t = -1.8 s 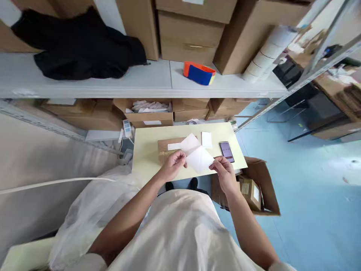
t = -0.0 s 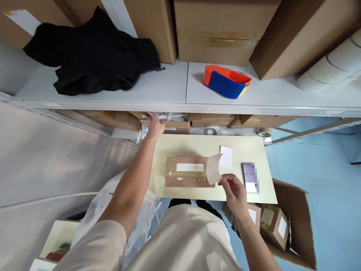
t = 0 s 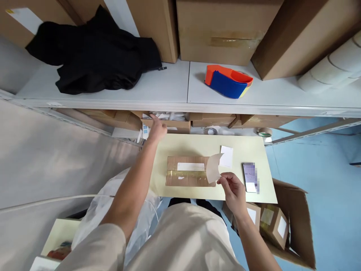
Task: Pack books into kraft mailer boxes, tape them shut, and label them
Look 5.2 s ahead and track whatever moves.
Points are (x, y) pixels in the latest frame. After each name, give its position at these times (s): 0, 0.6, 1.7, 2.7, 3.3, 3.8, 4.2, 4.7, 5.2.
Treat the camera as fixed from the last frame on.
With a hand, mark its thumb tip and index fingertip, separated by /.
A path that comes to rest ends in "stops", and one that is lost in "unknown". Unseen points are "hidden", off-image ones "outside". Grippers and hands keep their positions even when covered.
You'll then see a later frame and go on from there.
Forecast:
white shipping label: (213, 168) (212, 189) (191, 172) (189, 172) (189, 173) (190, 170) (198, 183) (266, 211) outside
taped kraft mailer box: (190, 171) (190, 171) (190, 171) (190, 171) (190, 171) (194, 166) (203, 172) (237, 186) (298, 229)
left hand: (167, 125)/(167, 119) (195, 193)/(196, 191) (177, 171)/(170, 164) (178, 176)/(181, 164) (170, 180)/(168, 166) (170, 175)/(168, 167) (182, 185)/(176, 173) (249, 203)/(241, 181) (352, 262)/(346, 233)
right hand: (222, 179)/(220, 179) (238, 194)/(243, 178) (204, 170)/(206, 165) (200, 179)/(200, 167) (206, 183)/(208, 171) (210, 177)/(215, 167) (212, 197)/(226, 188) (285, 241)/(304, 241) outside

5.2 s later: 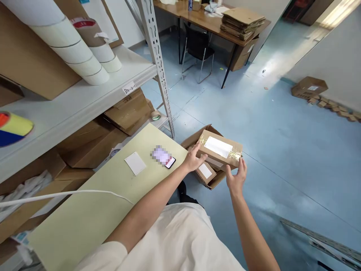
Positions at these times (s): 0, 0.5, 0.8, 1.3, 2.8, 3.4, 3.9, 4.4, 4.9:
taped kraft mailer box: (219, 149) (201, 143) stops
left hand: (206, 155)/(200, 142) (153, 188)/(153, 180) outside/(86, 264) outside outside outside unknown
right hand: (228, 165)/(239, 157) (177, 176)/(176, 165) (110, 236)/(106, 227) outside outside unknown

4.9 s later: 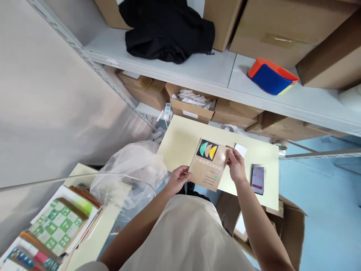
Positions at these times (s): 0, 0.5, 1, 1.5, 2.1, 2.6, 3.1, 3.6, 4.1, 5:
tan book with colorful logo: (208, 164) (210, 159) (220, 161) (221, 162) (223, 165) (221, 163) (222, 165) (225, 166) (216, 162) (188, 136)
left hand: (192, 174)/(191, 171) (192, 167)/(190, 161) (202, 170)/(202, 165) (201, 169)/(200, 164) (203, 174)/(204, 170) (201, 173)/(198, 166) (207, 176)/(206, 168) (213, 167)/(213, 164) (206, 163)/(208, 159) (177, 140)/(179, 136)
right hand: (229, 151)/(225, 149) (233, 150)/(230, 147) (236, 149)/(233, 143) (232, 146)/(228, 140) (247, 153)/(244, 151) (250, 154)/(244, 148) (248, 153)/(242, 148) (241, 148)/(236, 142) (231, 174)/(229, 161) (193, 139)/(193, 135)

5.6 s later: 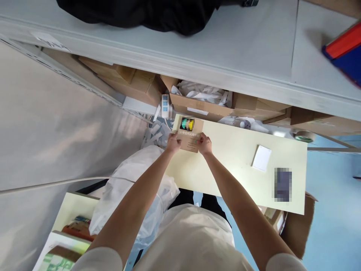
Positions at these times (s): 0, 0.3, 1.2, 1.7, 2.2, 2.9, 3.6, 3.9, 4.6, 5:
orange and blue tape dispenser: (347, 53) (347, 53) outside (283, 171) (249, 174) (252, 171) stops
left hand: (180, 141)/(179, 132) (188, 140)/(188, 132) unknown
right hand: (199, 141)/(200, 133) (214, 147)/(216, 140) outside (303, 197)/(306, 180) (258, 189)/(258, 179) (270, 200)/(270, 190) (183, 232)/(179, 223) (162, 241)/(161, 232) (163, 194)/(162, 197) (152, 192)/(151, 193)

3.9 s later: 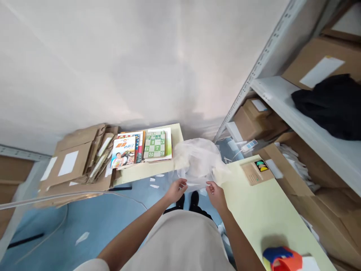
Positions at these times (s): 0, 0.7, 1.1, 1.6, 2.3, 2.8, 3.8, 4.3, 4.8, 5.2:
white foam wrap sheet: hidden hidden (194, 169) (200, 163) (203, 158) (202, 158) (212, 157) (318, 185) (274, 211) (250, 203)
left hand: (187, 187)/(187, 184) (195, 176)/(196, 175) (194, 176)/(194, 172) (195, 163)/(197, 163) (194, 153)/(195, 154) (196, 148)/(196, 140) (215, 139)/(211, 141) (329, 179)/(313, 179) (264, 184)/(257, 176) (239, 184)/(239, 168)
right hand: (207, 187)/(205, 184) (197, 179)/(194, 179) (199, 168)/(195, 169) (209, 165)/(206, 161) (216, 156)/(213, 154) (217, 156)/(216, 155) (255, 157)/(252, 154) (313, 221)/(331, 196) unknown

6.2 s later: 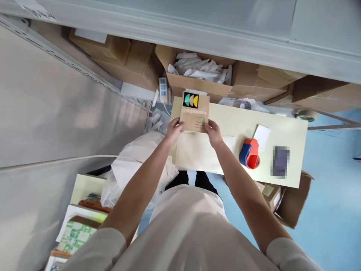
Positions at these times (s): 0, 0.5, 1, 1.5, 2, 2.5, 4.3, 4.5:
tan book with colorful logo: (195, 112) (217, 152) (217, 151) (219, 153) (232, 152) (212, 146) (191, 134) (189, 117)
white foam wrap sheet: (203, 152) (203, 152) (203, 152) (209, 153) (224, 151) (215, 147) (191, 136) (188, 118)
left hand: (185, 125)/(186, 123) (208, 165)/(207, 165) (208, 166)/(213, 154) (210, 166)/(214, 153) (233, 158)/(231, 151) (201, 143)/(200, 143) (182, 147)/(179, 141) unknown
right hand: (206, 124)/(205, 122) (228, 162)/(228, 159) unknown

